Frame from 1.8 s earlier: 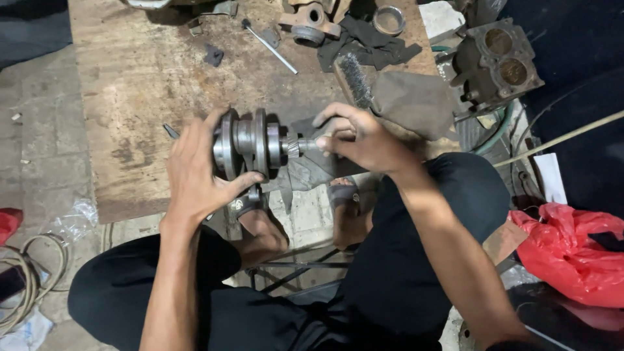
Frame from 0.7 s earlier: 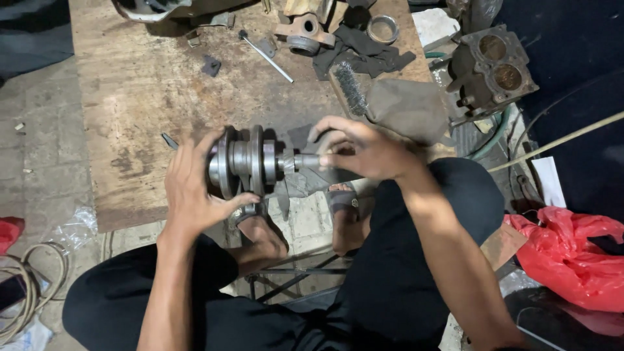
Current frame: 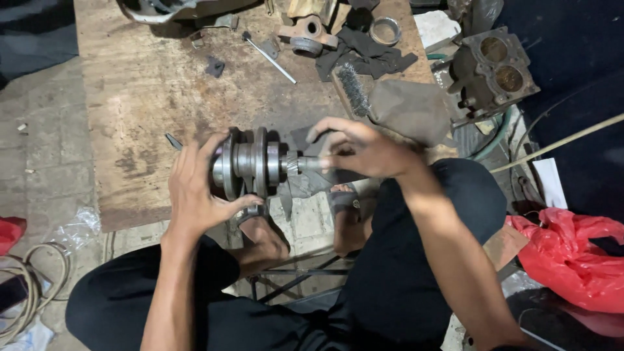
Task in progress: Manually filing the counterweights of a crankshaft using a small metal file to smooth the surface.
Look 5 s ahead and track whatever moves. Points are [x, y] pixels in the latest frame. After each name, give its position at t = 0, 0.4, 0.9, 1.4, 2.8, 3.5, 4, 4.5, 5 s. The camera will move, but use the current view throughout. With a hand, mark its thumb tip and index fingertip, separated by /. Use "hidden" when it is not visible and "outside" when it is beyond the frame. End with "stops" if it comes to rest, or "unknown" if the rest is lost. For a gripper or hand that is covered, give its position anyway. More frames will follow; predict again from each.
small grey sandpaper piece: [328, 158] [329, 157] [315, 153] [306, 153] [309, 157] [314, 158] [313, 158] [326, 158] [309, 160]
right hand: [318, 166]/[307, 138] [321, 163]/[314, 134] [316, 162]/[312, 137] [307, 157]/[314, 153] [310, 164]/[320, 160] [314, 165]/[327, 168] [310, 163]/[327, 167] [321, 159]/[339, 163] [311, 168]/[326, 163]

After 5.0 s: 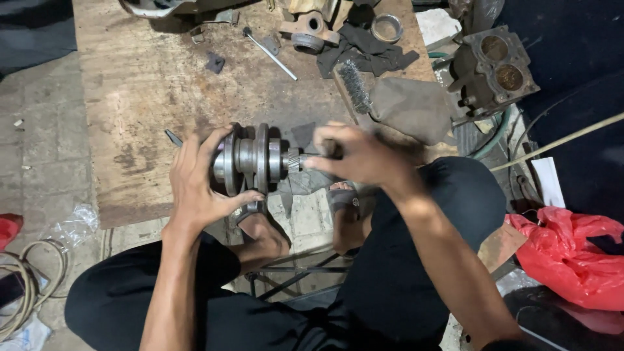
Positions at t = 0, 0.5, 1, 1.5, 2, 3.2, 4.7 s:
small grey sandpaper piece: [311, 156] [310, 156] [328, 155] [319, 149] [306, 153] [316, 156] [317, 159]
left hand: [263, 196]/[227, 131] [261, 196]/[227, 134] [262, 193]/[227, 129] [255, 179]/[224, 118] [264, 192]/[229, 122] [261, 197]/[228, 133] [262, 196]/[229, 134]
right hand: [312, 165]/[327, 159] [311, 165]/[325, 163] [326, 157]/[339, 159] [316, 157]/[339, 158] [308, 164]/[319, 157] [314, 162]/[321, 155] [316, 163]/[320, 157]

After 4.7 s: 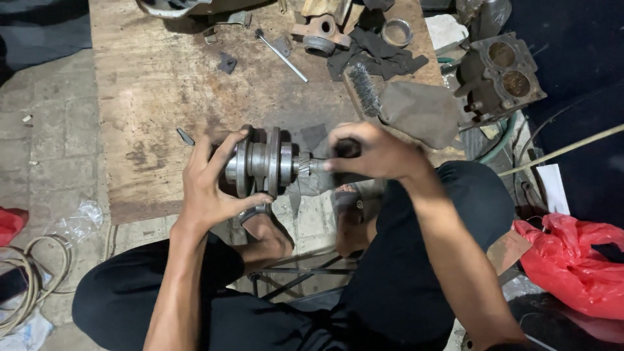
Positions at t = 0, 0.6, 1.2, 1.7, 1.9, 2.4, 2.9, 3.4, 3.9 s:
small grey sandpaper piece: [328, 162] [322, 162] [321, 161] [363, 130] [339, 159] [332, 163] [320, 160] [326, 160] [332, 162]
right hand: [326, 165]/[330, 160] [320, 168]/[331, 162] [317, 169]/[327, 163] [355, 140]/[354, 130] [342, 159]/[338, 155] [334, 162]/[341, 164] [319, 163]/[329, 167] [327, 163]/[339, 167] [332, 163]/[346, 167]

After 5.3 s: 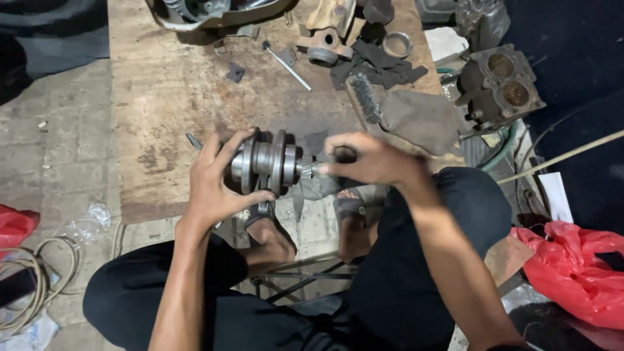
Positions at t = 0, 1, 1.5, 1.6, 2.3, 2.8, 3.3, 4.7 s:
small grey sandpaper piece: [324, 164] [322, 164] [325, 165] [336, 164] [332, 161] [337, 157] [335, 164] [336, 153]
right hand: [321, 171]/[331, 166] [319, 165]/[336, 169] [324, 171]/[337, 170] [332, 165]/[345, 166] [331, 165]/[344, 169] [331, 166]/[333, 157] [330, 166]/[333, 161] [333, 157]/[334, 152]

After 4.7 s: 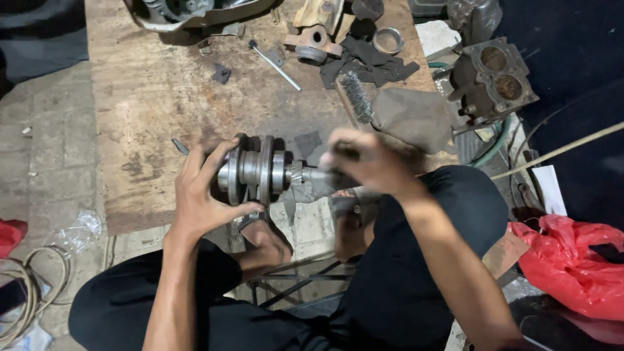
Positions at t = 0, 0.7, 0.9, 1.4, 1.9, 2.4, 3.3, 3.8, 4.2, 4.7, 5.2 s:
small grey sandpaper piece: [326, 156] [329, 163] [333, 148] [349, 143] [336, 163] [318, 171] [314, 173] [326, 171] [327, 168] [311, 168] [312, 169]
left hand: [265, 206]/[233, 142] [259, 222]/[229, 147] [258, 217]/[227, 149] [262, 210]/[225, 141] [265, 215]/[227, 150] [267, 215]/[224, 148] [266, 214]/[226, 147] [268, 214]/[226, 146] [268, 211]/[225, 145] stops
right hand: [322, 161]/[323, 155] [334, 164]/[324, 162] [334, 157]/[329, 149] [345, 142]/[349, 133] [334, 168]/[331, 160] [319, 174]/[323, 169] [316, 178]/[325, 172] [325, 175]/[334, 171] [325, 171]/[332, 172] [312, 170]/[318, 165] [313, 175]/[317, 168]

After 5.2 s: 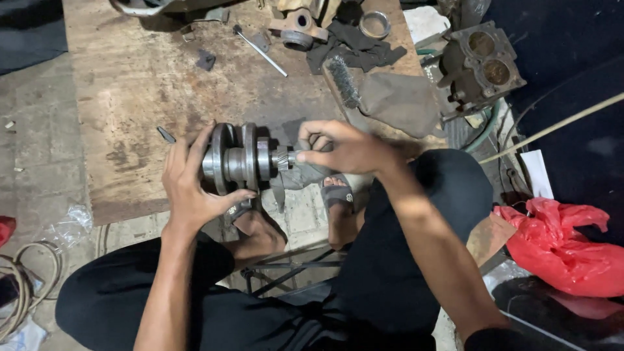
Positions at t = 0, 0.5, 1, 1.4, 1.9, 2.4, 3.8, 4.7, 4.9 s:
small grey sandpaper piece: [300, 153] [314, 151] [304, 153] [297, 154] [308, 154] [297, 155] [315, 155] [295, 152] [312, 146]
left hand: [256, 192]/[210, 128] [256, 195]/[210, 128] [257, 197]/[211, 127] [256, 198]/[212, 130] [255, 198]/[211, 129] [255, 196]/[212, 129] [255, 203]/[212, 135] stops
right hand: [301, 159]/[305, 153] [313, 156]/[317, 153] [305, 155]/[311, 154] [295, 158]/[304, 157] [308, 156]/[314, 154] [298, 163]/[303, 155] [310, 153]/[317, 156] [293, 155]/[305, 159] [311, 144]/[317, 153]

